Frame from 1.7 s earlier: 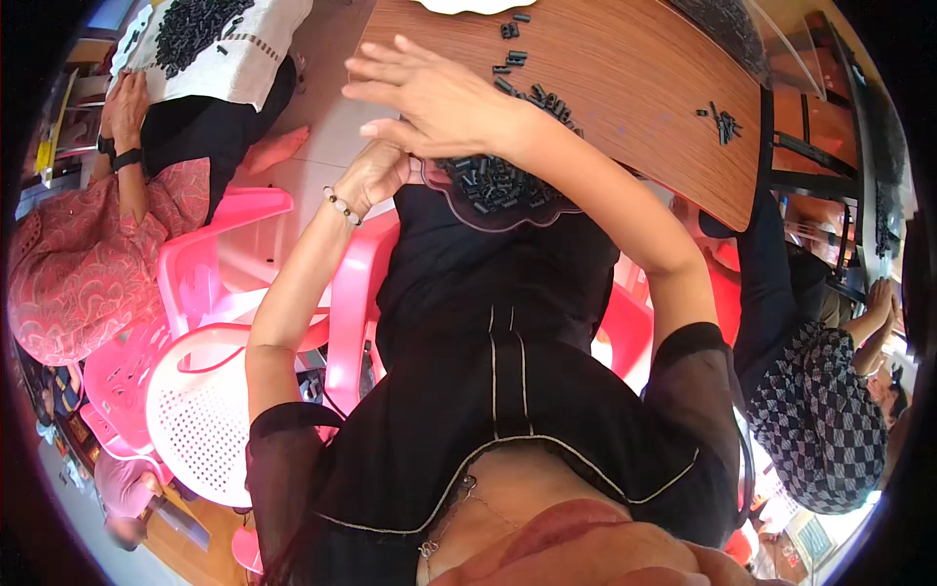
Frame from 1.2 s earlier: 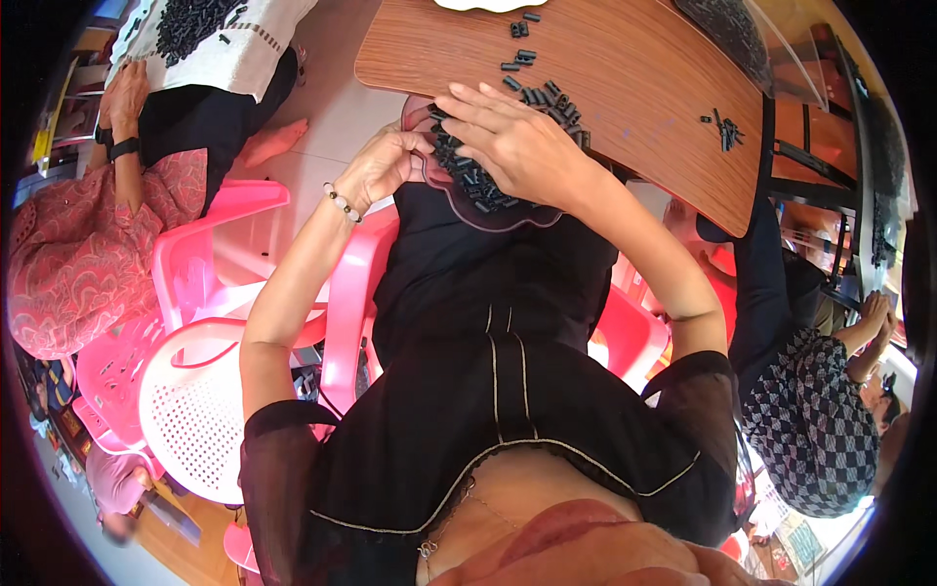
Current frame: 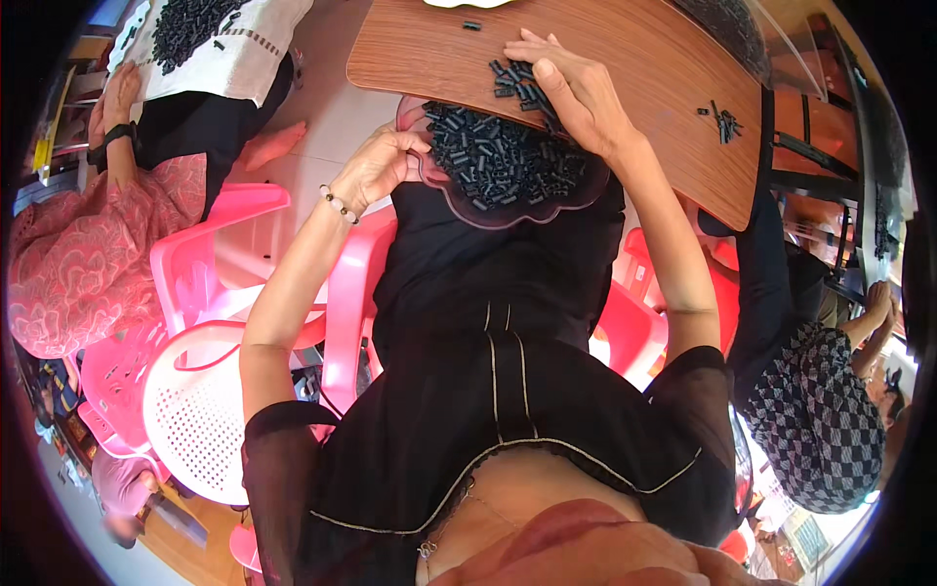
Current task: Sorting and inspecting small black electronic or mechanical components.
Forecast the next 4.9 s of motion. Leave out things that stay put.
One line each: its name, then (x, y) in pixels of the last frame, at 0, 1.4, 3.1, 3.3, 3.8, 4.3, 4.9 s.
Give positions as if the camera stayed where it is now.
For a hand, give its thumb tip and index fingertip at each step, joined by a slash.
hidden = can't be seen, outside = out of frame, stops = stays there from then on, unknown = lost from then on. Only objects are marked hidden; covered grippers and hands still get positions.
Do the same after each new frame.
pink scalloped bowl of black components: (502, 155) (492, 164) (462, 170) (441, 172) (355, 130) (336, 97) (390, 57)
left hand: (423, 146)/(432, 114) (422, 155)/(433, 124) (376, 178)/(383, 145) (359, 184)/(364, 150) (296, 183)/(306, 165) (312, 150)/(309, 126) (373, 92)/(375, 85)
right hand: (538, 65)/(517, 49) (469, 90)/(468, 62) (624, 137)/(589, 116) (621, 141)/(586, 119) (617, 133)/(582, 118) (604, 129)/(574, 114) (618, 148)/(593, 153)

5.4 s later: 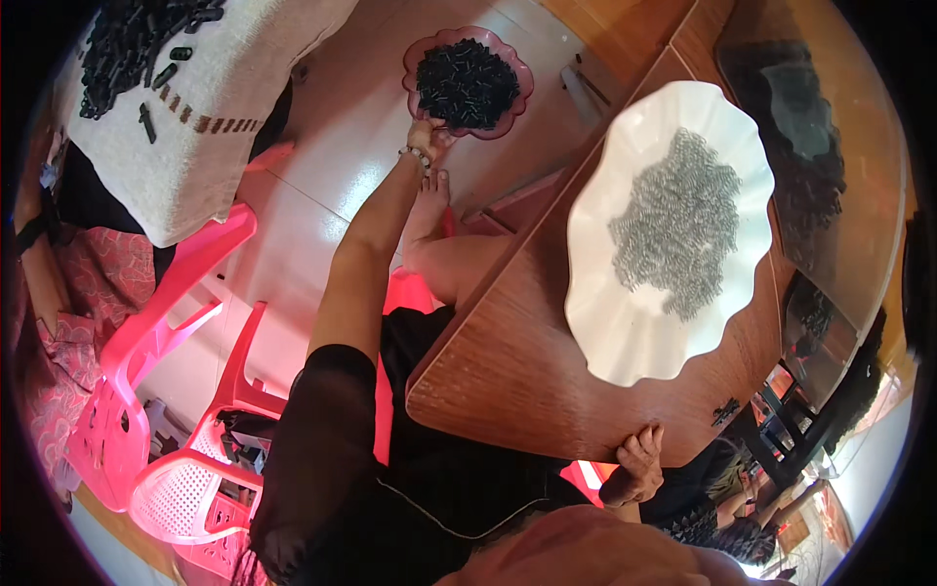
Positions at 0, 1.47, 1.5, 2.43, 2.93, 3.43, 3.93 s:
clear plastic bin of black components: (805, 139) (805, 139) (805, 139) (803, 121) (790, 111) (780, 78) (807, 123)
left hand: (441, 118)/(442, 112) (403, 116)/(429, 109) (398, 114)/(425, 105) (859, 85)/(780, 87) (826, 111)/(801, 117) (787, 130)/(772, 121) (793, 148)/(784, 149)
right hand: (638, 481)/(615, 451) (652, 455)/(639, 434) (657, 455)/(646, 434) (819, 226)/(860, 214) (888, 233)/(851, 183) (824, 49)/(812, 53) (836, 108)/(816, 109)

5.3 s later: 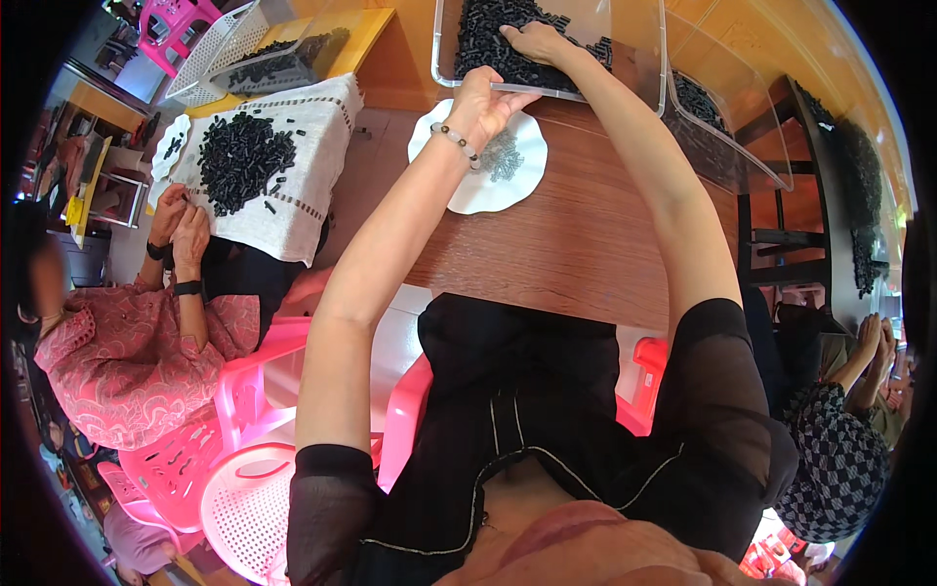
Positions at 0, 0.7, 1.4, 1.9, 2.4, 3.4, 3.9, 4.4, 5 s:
clear plastic bin of black components: (548, 47) (548, 40) (545, 45) (553, 64) (547, 69) (549, 79) (551, 82) stops
handful of small black components: hidden (572, 46) (606, 51) (649, 162) (604, 195) (607, 205) (618, 213) stops
left hand: (504, 75)/(510, 79) (504, 70)/(515, 75) (497, 61)/(511, 69) (501, 58)/(513, 61) (494, 60)/(511, 62) (493, 62)/(513, 63) (497, 62)/(515, 59) (496, 64)/(515, 61) (497, 68)/(516, 69)
right hand: (497, 28)/(526, 38) (564, 10)/(559, 32) outside/(600, 20) (638, 116)/(636, 149) (589, 190)/(600, 187) (602, 193)/(605, 177) (646, 172)/(625, 158) (657, 170)/(640, 155) (668, 168)/(644, 164)

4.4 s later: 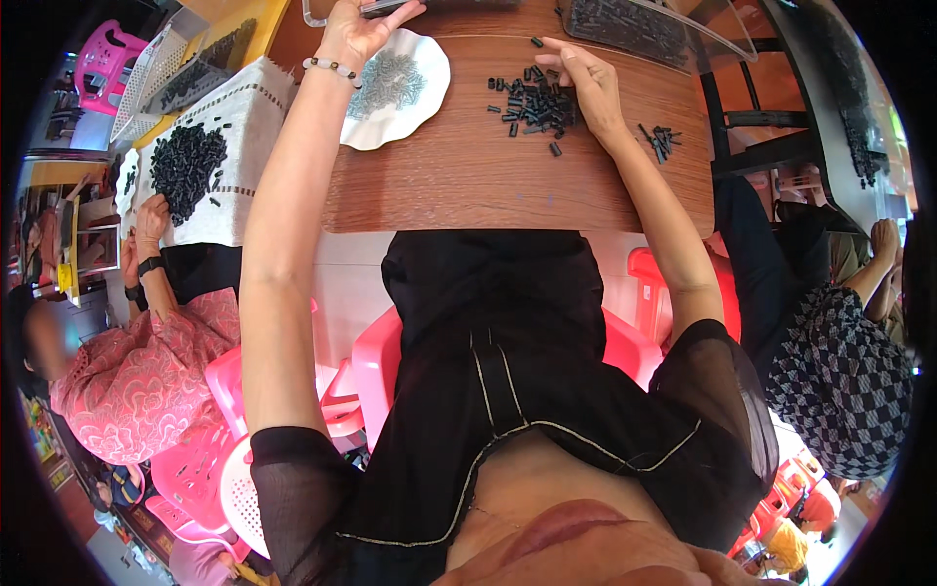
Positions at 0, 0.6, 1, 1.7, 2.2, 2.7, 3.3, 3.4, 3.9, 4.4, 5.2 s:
clear plastic bin of black components: (439, 4) (439, 7) (440, 6) outside outside outside outside outside outside outside outside
handful of small black components: hidden hidden hidden hidden hidden hidden outside outside hidden hidden (539, 37)
left hand: (371, 3)/outside (374, 7)/(399, 2) (376, 5)/outside (379, 12)/(402, 14) (384, 10)/(386, 14) (392, 7)/(403, 3) (387, 15)/(398, 10) (388, 14)/(398, 9) outside outside outside
right hand: (565, 51)/(544, 43) (576, 46)/(550, 50) (566, 39)/(544, 56) outside outside outside outside outside outside outside outside/(512, 21)

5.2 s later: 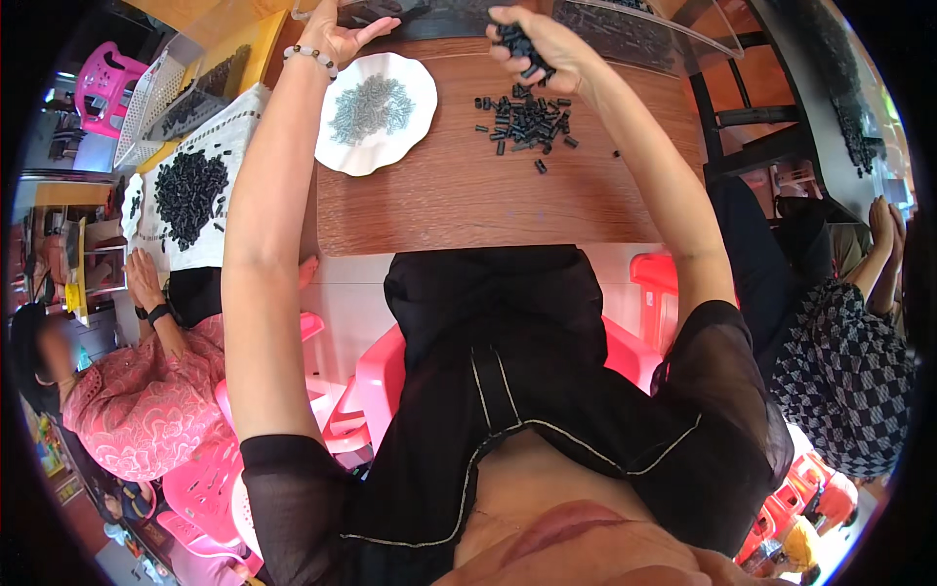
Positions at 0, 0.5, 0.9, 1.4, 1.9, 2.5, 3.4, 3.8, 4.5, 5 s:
handful of small black components: (521, 51) (490, 92) (485, 110) (486, 118) (485, 120) (491, 123) (515, 129) stops
left hand: outside/(371, 10) (340, 7)/(370, 20) (476, 130)/(464, 106) (480, 124)/(460, 105) (480, 127)/(463, 106) (502, 155)/(462, 119) (522, 181)/(470, 132) (516, 178)/(475, 133) (510, 179)/(474, 136) (509, 180)/(480, 142)
right hand: (496, 11)/(494, 36) (474, 93)/(494, 96) (472, 116)/(489, 102) (479, 132)/(480, 106) (480, 139)/(475, 106) (486, 124)/(470, 94) (528, 45)/(515, 42) (529, 44)/(524, 36) (552, 49)/(547, 47) (558, 65)/(554, 62)

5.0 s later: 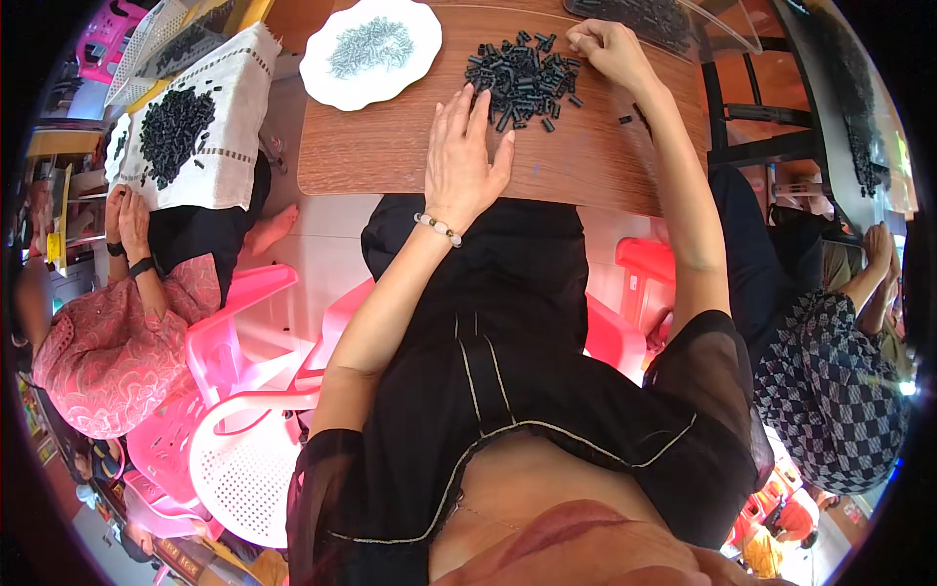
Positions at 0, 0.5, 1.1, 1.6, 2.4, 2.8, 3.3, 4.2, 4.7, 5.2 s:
left hand: (510, 134)/(485, 93) (507, 135)/(490, 103) (490, 132)/(487, 103) (494, 135)/(489, 104) (499, 142)/(498, 112) (496, 142)/(497, 122) (496, 142)/(496, 119) (412, 144)/(407, 129) (326, 90)/(309, 84) (439, 155)/(437, 137)
right hand: (574, 33)/(570, 30) (551, 95)/(539, 77) (560, 102)/(552, 89) (594, 62)/(590, 50) (597, 49)/(595, 46) (587, 69)/(589, 62) (577, 117)/(580, 107) (530, 142)/(526, 131) (521, 149)/(516, 138) (490, 138)/(482, 122)

